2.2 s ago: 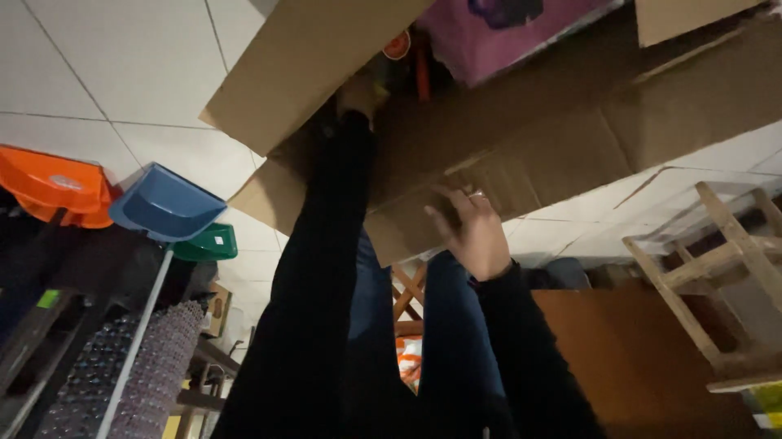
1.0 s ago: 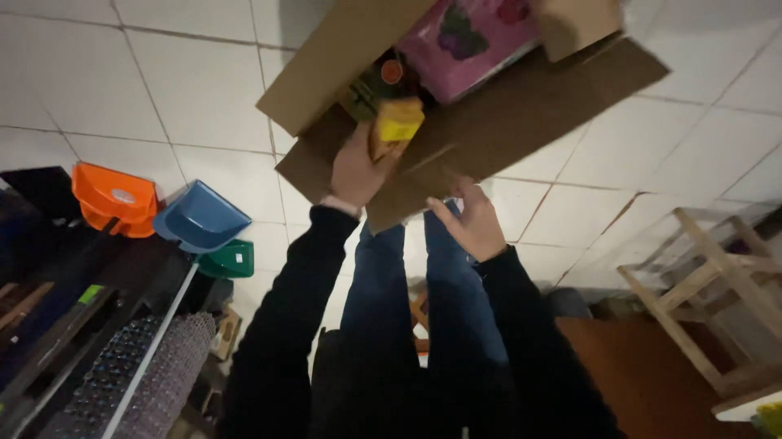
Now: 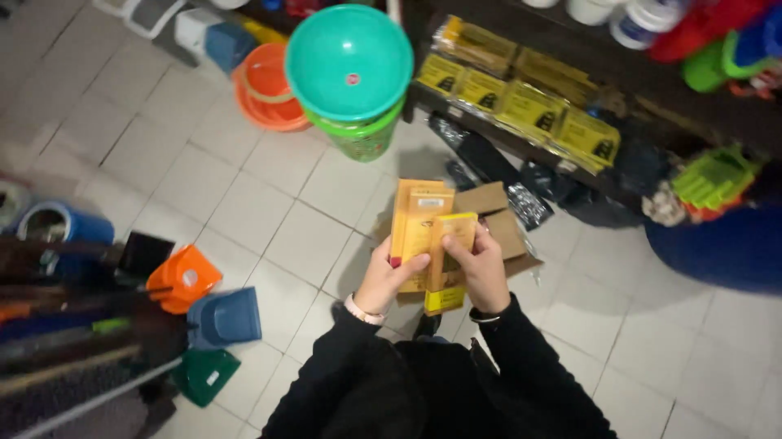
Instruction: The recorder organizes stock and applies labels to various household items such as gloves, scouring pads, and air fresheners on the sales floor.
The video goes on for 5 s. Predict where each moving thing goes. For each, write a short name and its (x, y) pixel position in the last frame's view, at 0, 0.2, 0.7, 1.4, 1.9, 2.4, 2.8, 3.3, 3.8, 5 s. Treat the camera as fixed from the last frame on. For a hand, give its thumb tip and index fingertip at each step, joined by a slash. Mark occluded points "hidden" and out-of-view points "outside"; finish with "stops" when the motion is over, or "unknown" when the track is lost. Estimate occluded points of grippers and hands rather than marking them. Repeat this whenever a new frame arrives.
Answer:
stack of yellow incense boxes: (433, 244) (357, 246) (115, 254) (99, 269) (144, 239) (239, 237) (325, 249) (407, 269) (454, 288) (401, 277)
left hand: (422, 257)/(421, 232) (325, 254)/(339, 237) (98, 268)/(141, 251) (73, 266)/(93, 248) (132, 275)/(143, 237) (221, 253)/(227, 229) (308, 266)/(315, 238) (403, 296)/(400, 259) (438, 298)/(447, 263) (377, 272)/(384, 267)
right hand: (448, 236)/(448, 218) (376, 226)/(371, 215) (197, 245)/(197, 221) (114, 311)/(71, 315) (161, 274)/(119, 270) (268, 234)/(280, 215) (350, 243)/(363, 223) (419, 272)/(461, 237) (449, 305)/(482, 280) (416, 296)/(433, 275)

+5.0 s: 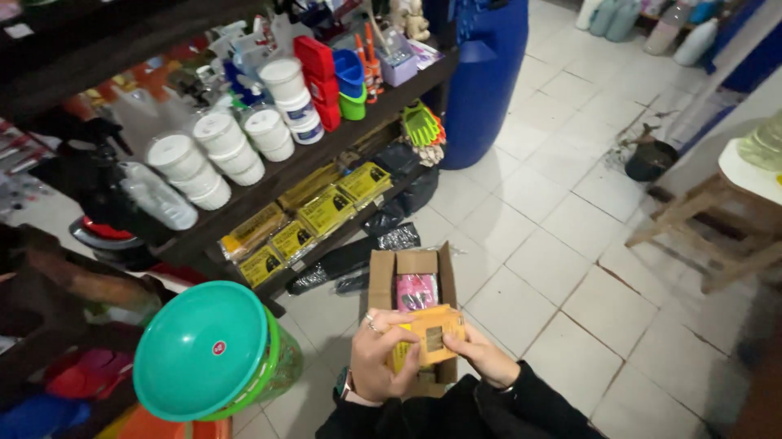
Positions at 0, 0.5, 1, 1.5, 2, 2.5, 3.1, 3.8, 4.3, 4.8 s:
stack of yellow incense boxes: (428, 337) (487, 317) (595, 300) (671, 347) (658, 321) (670, 297) (543, 259) (421, 287) (401, 334) (413, 369)
left hand: (418, 345)/(415, 338) (452, 325)/(454, 321) (529, 289)/(525, 250) (582, 343)/(609, 314) (578, 326)/(592, 301) (618, 315)/(615, 290) (531, 282)/(517, 265) (421, 317)/(405, 286) (402, 361)/(401, 346) (423, 381)/(412, 379)
right hand: (447, 334)/(434, 317) (500, 299)/(479, 277) (612, 306)/(628, 285) (667, 354)/(683, 335) (658, 333)/(682, 298) (629, 320)/(661, 291) (541, 291)/(545, 265) (443, 330)/(441, 307) (414, 357)/(420, 336) (421, 346)/(423, 338)

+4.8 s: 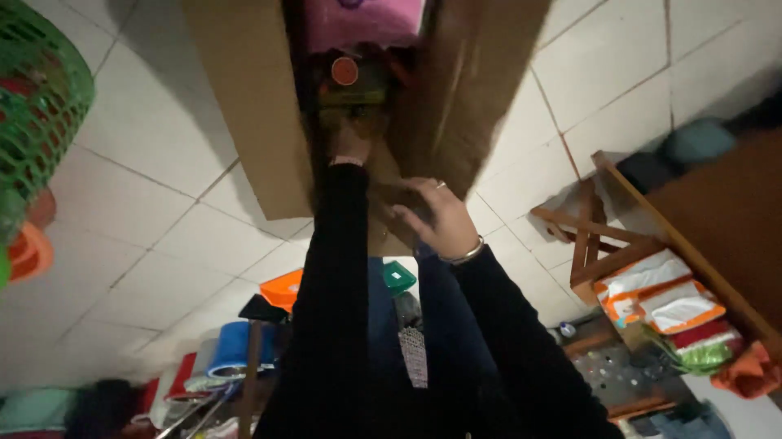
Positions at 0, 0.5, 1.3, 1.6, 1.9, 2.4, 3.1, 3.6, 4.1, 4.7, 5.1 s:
orange lint roller: (398, 67) (398, 67) (391, 111) (425, 205) (435, 207) (445, 226) (397, 257) (339, 238) (461, 250) (501, 263) outside
orange lint roller: (345, 72) (345, 72) (345, 72) (336, 78) (327, 84) (315, 93) (306, 208) (292, 218) (447, 225) (481, 225) (580, 396)
orange lint roller: hidden hidden hidden hidden hidden hidden hidden (314, 103) (318, 85) (360, 170) outside
left hand: (369, 126)/(345, 112) (357, 115)/(326, 98) (395, 152)/(393, 129) (373, 91)/(358, 72) (323, 90)/(320, 71) (325, 116)/(323, 101) (304, 260)/(277, 239) (288, 256)/(267, 235) (364, 139)/(353, 123) (353, 160)/(363, 157) outside
right hand: (399, 209)/(404, 181) (397, 192)/(399, 169) (406, 176)/(428, 127) (398, 199)/(398, 193) (417, 197)/(414, 197) (426, 205)/(422, 204) (373, 226)/(371, 227) (321, 196)/(315, 212) (455, 220)/(448, 218) (496, 224)/(485, 221) outside

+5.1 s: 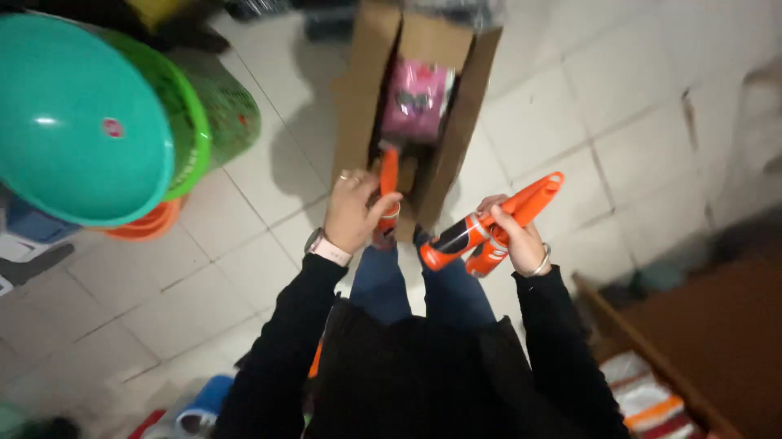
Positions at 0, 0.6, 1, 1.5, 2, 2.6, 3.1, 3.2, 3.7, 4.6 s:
orange lint roller: (507, 234) (538, 289) (487, 287) (536, 311) outside outside hidden hidden hidden hidden
orange lint roller: (486, 223) (494, 334) (455, 360) (423, 310) outside outside hidden hidden outside hidden
orange lint roller: (389, 193) (433, 288) (401, 332) (383, 285) (698, 220) outside outside outside outside hidden
left hand: (396, 195)/(384, 182) (459, 270)/(472, 244) (455, 327)/(457, 275) (424, 277)/(421, 257) (750, 203)/(718, 184) outside outside outside outside unknown
right hand: (499, 206)/(490, 213) (490, 245)/(476, 236) (447, 244)/(444, 237) (563, 252)/(514, 258) outside outside unknown

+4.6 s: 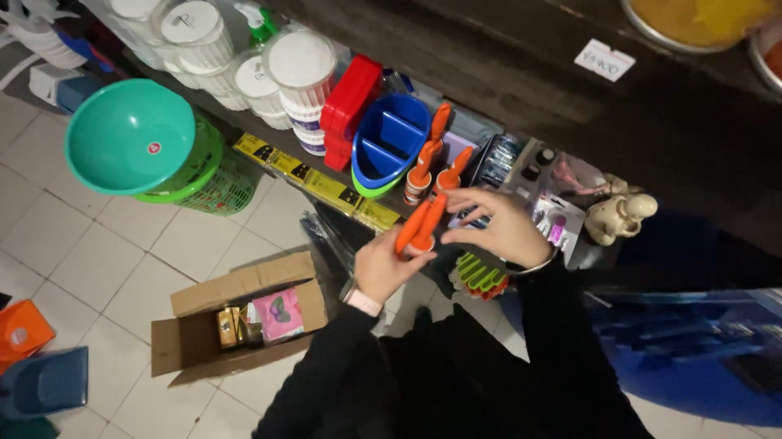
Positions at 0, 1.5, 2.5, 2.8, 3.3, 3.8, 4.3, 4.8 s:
orange lint roller: (425, 232) (457, 151) (464, 141) (464, 141) (464, 141) (464, 141) (464, 141) hidden
orange lint roller: (409, 232) (367, 194) (502, 164) (482, 159) (468, 165) (467, 170) (467, 170) hidden
left hand: (434, 255)/(409, 232) (382, 194)/(378, 181) (438, 180)/(449, 172) (430, 191)/(444, 180) (446, 176)/(455, 170) (446, 175)/(455, 165) (485, 311)/(488, 314) outside
right hand: (451, 227)/(451, 193) (462, 126)/(471, 118) (526, 153)/(535, 138) (500, 139)/(510, 124) (466, 153)/(473, 133) (481, 169)/(508, 139) (522, 348)/(535, 338) outside

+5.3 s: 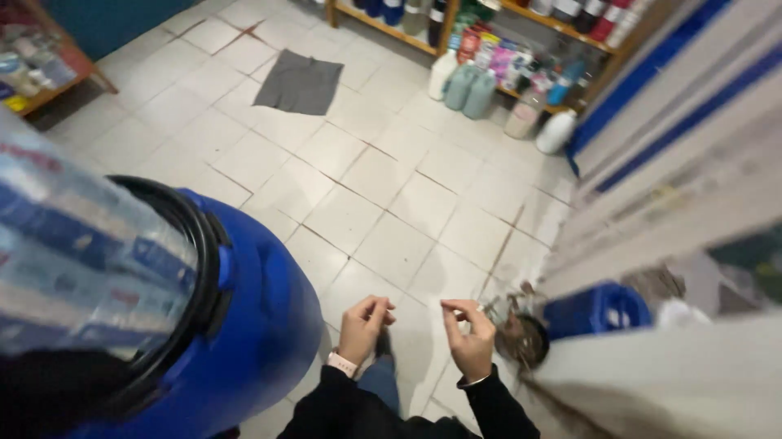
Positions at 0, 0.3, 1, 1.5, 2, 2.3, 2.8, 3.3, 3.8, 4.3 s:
left hand: (382, 301)/(390, 309) (343, 164)/(352, 170) (209, 59)/(200, 55) (12, 134)/(3, 136) outside outside outside outside outside outside
right hand: (448, 306)/(447, 301) (399, 177)/(401, 164) (213, 18)/(210, 14) outside outside outside outside outside unknown

